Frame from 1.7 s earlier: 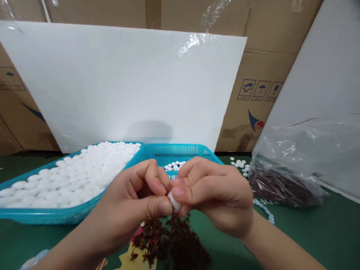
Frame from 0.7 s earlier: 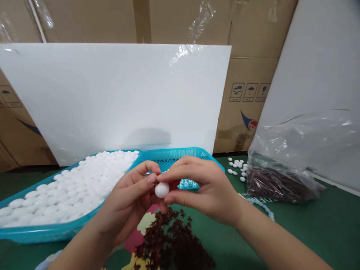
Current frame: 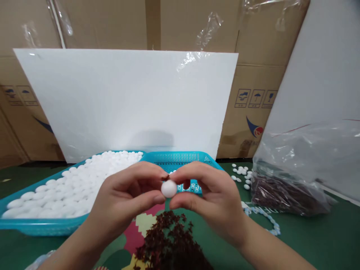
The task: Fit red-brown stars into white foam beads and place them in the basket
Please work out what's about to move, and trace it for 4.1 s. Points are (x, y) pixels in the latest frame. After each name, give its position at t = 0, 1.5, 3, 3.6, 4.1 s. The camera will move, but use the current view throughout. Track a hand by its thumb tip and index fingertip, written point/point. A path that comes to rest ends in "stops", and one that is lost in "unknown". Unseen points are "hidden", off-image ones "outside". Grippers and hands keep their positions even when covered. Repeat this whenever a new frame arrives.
left hand: (165, 192)/(167, 181) (97, 177)/(101, 176) (161, 184)/(158, 175) (160, 178)/(162, 173) (164, 179)/(164, 171)
right hand: (163, 199)/(169, 189) (176, 236)/(174, 240) (174, 213)/(171, 222) (178, 211)/(167, 224) (175, 200)/(164, 211)

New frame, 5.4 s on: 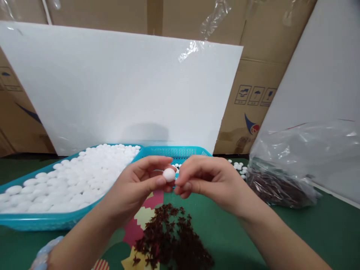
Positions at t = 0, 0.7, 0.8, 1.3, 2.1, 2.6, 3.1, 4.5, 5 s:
white foam bead: (169, 175) (166, 180) (166, 181) (167, 185) (169, 192) (174, 198) (178, 198) (166, 185) hidden
red-brown star: (177, 184) (175, 188) (175, 191) (176, 194) (178, 198) (182, 199) (183, 195) hidden hidden
left hand: (172, 177)/(171, 163) (168, 184)/(166, 172) (167, 185)/(168, 173) (168, 192)/(168, 177) (167, 199)/(170, 193) (174, 201)/(176, 202) (183, 201)/(178, 209) (175, 187)/(168, 184) unknown
right hand: (178, 188)/(180, 189) (176, 192)/(184, 182) (176, 197)/(181, 184) (175, 197)/(184, 181) (176, 197)/(187, 185) (183, 188)/(192, 195) (183, 186)/(193, 192) (171, 189)/(165, 186) unknown

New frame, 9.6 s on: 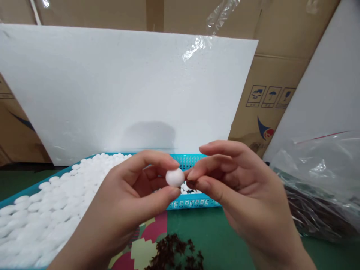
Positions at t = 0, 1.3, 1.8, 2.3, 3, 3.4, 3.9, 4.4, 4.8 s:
white foam bead: (175, 178) hidden hidden hidden hidden hidden hidden (176, 193) (188, 225)
red-brown star: (191, 184) (196, 196) (195, 198) (192, 205) hidden hidden (189, 189) hidden hidden

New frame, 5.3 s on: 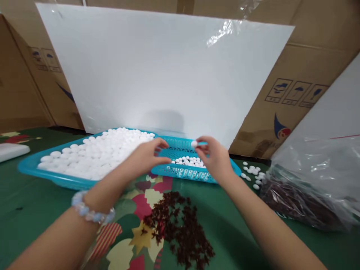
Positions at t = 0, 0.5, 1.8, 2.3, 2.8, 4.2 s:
white foam bead: (194, 144) hidden (199, 152) stops
white foam bead: hidden hidden (184, 175) (187, 178) (175, 173) (177, 176)
red-brown star: hidden hidden hidden hidden (194, 183) (184, 179)
right hand: (197, 148)/(190, 146) (182, 173)/(176, 174) (200, 181)/(191, 182) (200, 180)/(201, 185) (193, 184)/(195, 185) (186, 170)/(184, 181)

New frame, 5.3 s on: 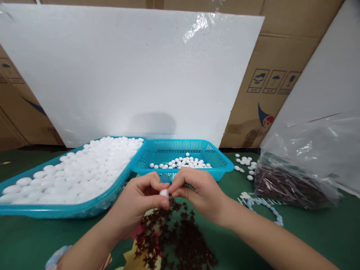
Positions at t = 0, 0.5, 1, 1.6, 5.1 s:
red-brown star: (170, 196) (171, 198) (172, 199) (172, 182) hidden
left hand: (171, 200)/(165, 196) (173, 207)/(163, 201) (174, 212)/(170, 199) (173, 195)/(170, 182) unknown
right hand: (167, 184)/(169, 196) (167, 192)/(171, 199) (166, 192)/(175, 188) (170, 191)/(180, 184) (166, 228)/(166, 232)

